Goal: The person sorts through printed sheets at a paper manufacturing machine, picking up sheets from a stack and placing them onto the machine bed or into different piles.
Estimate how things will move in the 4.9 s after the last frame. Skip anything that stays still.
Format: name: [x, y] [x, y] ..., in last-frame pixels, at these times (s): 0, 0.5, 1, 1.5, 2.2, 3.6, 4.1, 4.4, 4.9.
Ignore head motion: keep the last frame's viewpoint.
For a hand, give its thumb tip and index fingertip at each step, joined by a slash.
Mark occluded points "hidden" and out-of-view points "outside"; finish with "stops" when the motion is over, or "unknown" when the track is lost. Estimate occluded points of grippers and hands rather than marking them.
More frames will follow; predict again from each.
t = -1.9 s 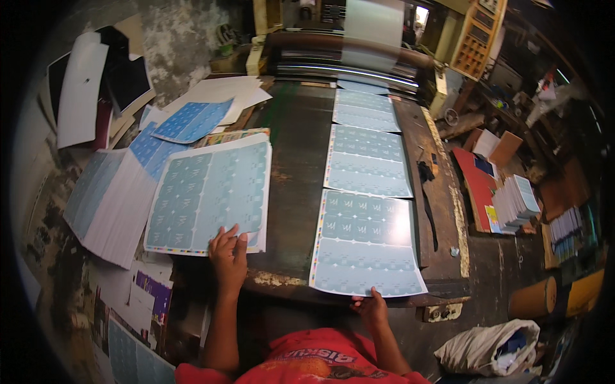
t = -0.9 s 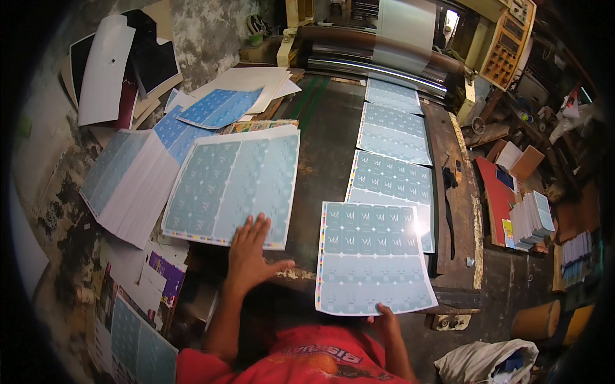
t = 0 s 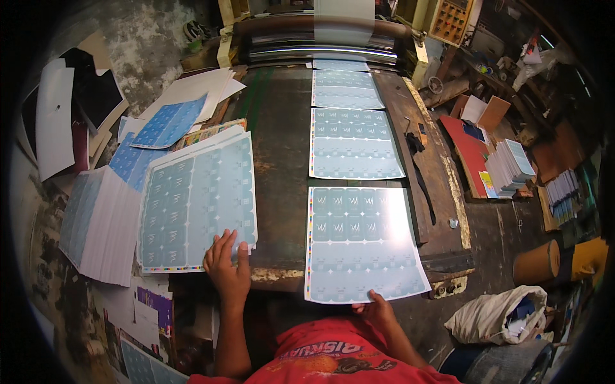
teal printed sheet: [363, 243] [345, 71] stops
teal printed sheet: [197, 204] [190, 204] [321, 230] [359, 257] [356, 229] [355, 73] stops
teal printed sheet: hidden hidden [191, 202] [191, 202] [191, 204] [351, 255] [356, 248] [355, 227] [355, 99]
left hand: [245, 247]/[235, 234] [222, 248]/[226, 240] [312, 315]/[315, 300] [249, 254]/[237, 236] [236, 240]/[237, 235] [263, 259]/[239, 237] [243, 246]/[235, 235] [246, 246]/[236, 233] [248, 247]/[236, 236]
right hand: [371, 291]/[359, 294] [376, 260]/[371, 254] [366, 267]/[358, 258] [366, 304]/[357, 308] [381, 275]/[368, 280] [373, 303]/[365, 307] [376, 293]/[364, 299] [383, 274]/[368, 280] [365, 315]/[360, 306]

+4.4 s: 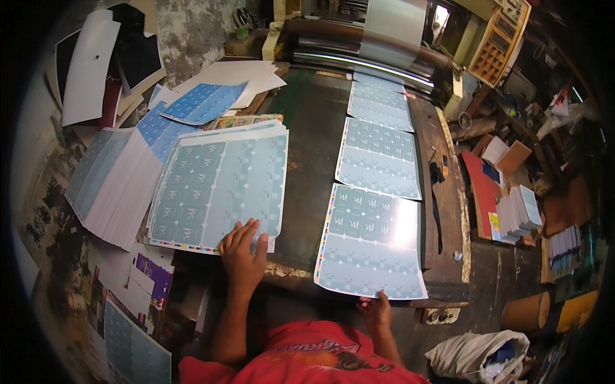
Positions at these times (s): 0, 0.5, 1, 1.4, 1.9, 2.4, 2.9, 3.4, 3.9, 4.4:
teal printed sheet: [372, 240] [406, 125] stops
teal printed sheet: [219, 190] [219, 190] [219, 190] [217, 187] [360, 224] [393, 235] [390, 105] stops
teal printed sheet: hidden hidden hidden hidden [224, 185] [224, 185] [230, 185] [223, 183] [359, 234] [384, 245]
left hand: [264, 238]/[256, 224] [266, 239]/[256, 227] [271, 248]/[259, 232] [231, 229]/[237, 225] [284, 270]/[280, 236] [260, 250]/[254, 233] [248, 233]/[243, 220] [229, 229]/[237, 223] [281, 261]/[271, 231] [252, 226]/[239, 212]
right hand: [383, 291]/[368, 294] [362, 326]/[358, 316] [359, 333]/[353, 326] [346, 313]/[342, 311] [356, 269]/[345, 271] [365, 279]/[351, 283] [340, 266]/[351, 248] [376, 235]/[382, 222] [361, 276]/[352, 277] [367, 288]/[354, 292]

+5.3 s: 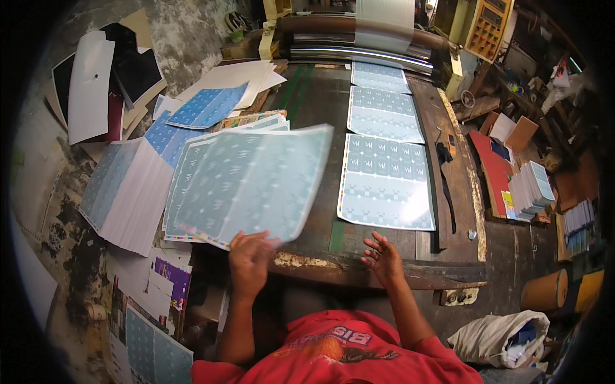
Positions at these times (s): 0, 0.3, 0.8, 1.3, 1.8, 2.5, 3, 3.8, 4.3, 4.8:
teal printed sheet: [255, 184] [352, 203] [388, 238] [383, 212] [384, 127] stops
teal printed sheet: hidden [228, 186] [239, 184] [234, 183] [306, 185] [387, 256] [385, 211] [385, 172] stops
teal printed sheet: hidden hidden hidden hidden [210, 188] [328, 182] [388, 255] [387, 228] [390, 236] [370, 232]
left hand: [270, 243]/[275, 243] [321, 281]/[318, 268] [279, 242]/[275, 232] [246, 230]/[254, 228] [297, 265]/[298, 267] [315, 271]/[317, 265] [328, 305]/[332, 304] [337, 268]/[340, 265] [335, 276]/[337, 276] [340, 290]/[341, 285]
right hand: [385, 239]/[373, 234] [374, 254]/[364, 254] [381, 291]/[367, 294] [393, 268]/[386, 266] [391, 259]/[379, 250] [382, 291]/[372, 293] [390, 295]/[379, 296] [366, 323]/[342, 309] outside [390, 293]/[373, 296]

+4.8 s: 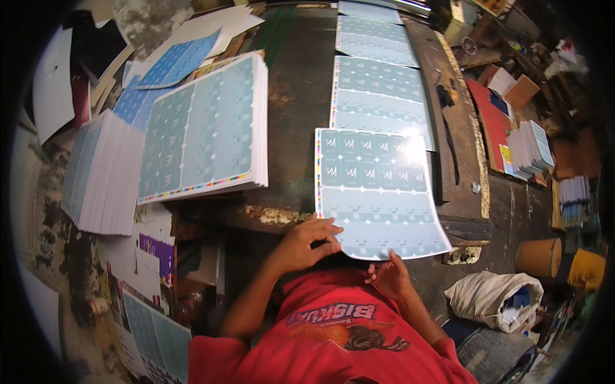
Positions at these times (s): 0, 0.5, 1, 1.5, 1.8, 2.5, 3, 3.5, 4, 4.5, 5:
teal printed sheet: [377, 192] [403, 192] [408, 153] [427, 6] stops
teal printed sheet: [199, 132] [199, 132] [199, 132] [311, 133] [379, 185] [393, 192] [393, 160] [350, 22] stops
teal printed sheet: hidden hidden hidden [191, 120] [191, 120] [191, 120] [195, 120] [303, 98] [382, 194] [392, 192] [367, 79]
teal printed sheet: hidden hidden hidden hidden hidden hidden hidden [171, 138] [171, 138] [203, 129] [225, 132]
left hand: [336, 251]/[337, 244] [276, 211]/[240, 160] [235, 170]/[238, 163] [303, 231]/[306, 228] [282, 204]/[257, 153] [244, 177]/[242, 161] [217, 167]/[230, 163] [287, 210]/[292, 208] [261, 195]/[243, 164] [236, 179]/[243, 174] [257, 191]/[264, 193]
right hand: [391, 251]/[372, 254] [376, 243]/[360, 248] [386, 198]/[371, 201] [389, 196]/[369, 195] [376, 232]/[366, 233] [383, 245]/[369, 247] [389, 212]/[371, 215] [394, 196]/[384, 189] [376, 249]/[367, 248] [390, 249]/[375, 251] [402, 227]/[391, 222]

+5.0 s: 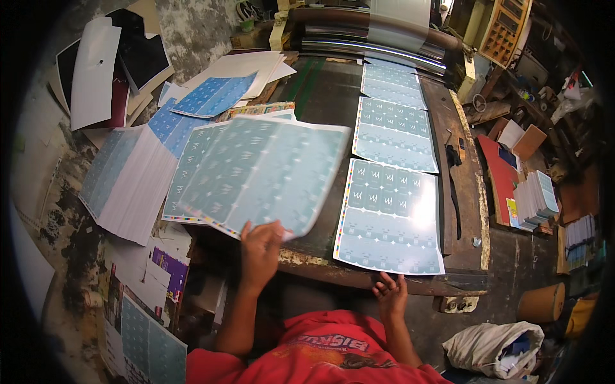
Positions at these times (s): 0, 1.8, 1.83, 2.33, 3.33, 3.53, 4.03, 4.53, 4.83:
teal printed sheet: [261, 178] [391, 240] [390, 238] [370, 200] [383, 161] [392, 156] [432, 119] stops
teal printed sheet: hidden [235, 166] [234, 168] [217, 164] [208, 166] [222, 167] [365, 164] [411, 209] [419, 192]
teal printed sheet: hidden hidden hidden hidden hidden hidden [226, 173] [242, 169] [242, 170]
left hand: [280, 231]/[284, 234] [277, 220]/[267, 206] [275, 218]/[267, 206] [255, 210]/[257, 205] [284, 224]/[280, 214] [273, 227]/[272, 220] [310, 262]/[310, 246] [277, 228]/[273, 215] [264, 213]/[265, 209]
right hand: [404, 276]/[394, 272] [405, 291]/[390, 291] [405, 291]/[390, 291] [362, 211]/[349, 202] [352, 189]/[356, 173] [409, 194]/[417, 187] [372, 231]/[360, 235] [387, 253]/[376, 258] [394, 230]/[380, 236]

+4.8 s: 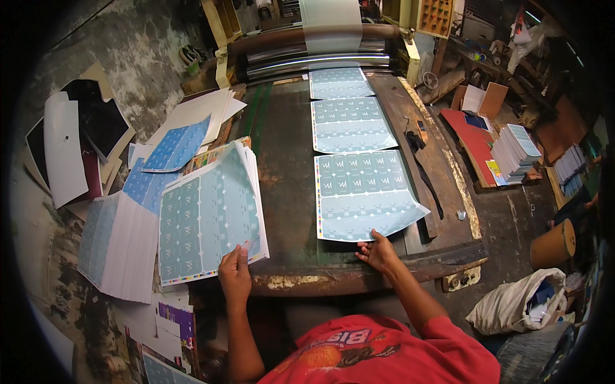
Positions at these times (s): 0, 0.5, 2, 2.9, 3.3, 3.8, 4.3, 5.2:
teal printed sheet: [365, 195] [344, 91] stops
teal printed sheet: [209, 217] [240, 203] [367, 201] [356, 157] stops
teal printed sheet: hidden hidden [208, 220] [369, 246] [373, 242] [368, 214] [365, 191] [362, 159]
teal printed sheet: hidden hidden hidden [209, 222] [209, 222] [189, 222] [207, 222] [232, 212]
left hand: [241, 250]/[242, 246] [249, 262]/[258, 263] [216, 254]/[223, 247] [265, 262]/[252, 248] [255, 261]/[250, 250] [185, 259]/[202, 247] [243, 257]/[242, 254] [276, 266]/[274, 259]
right hand: [373, 230]/[362, 239] [364, 226]/[355, 226] [372, 245]/[365, 248] [372, 290]/[365, 296] [380, 286]/[366, 293] [376, 269]/[372, 265] [313, 225]/[315, 202] [365, 249]/[357, 245]

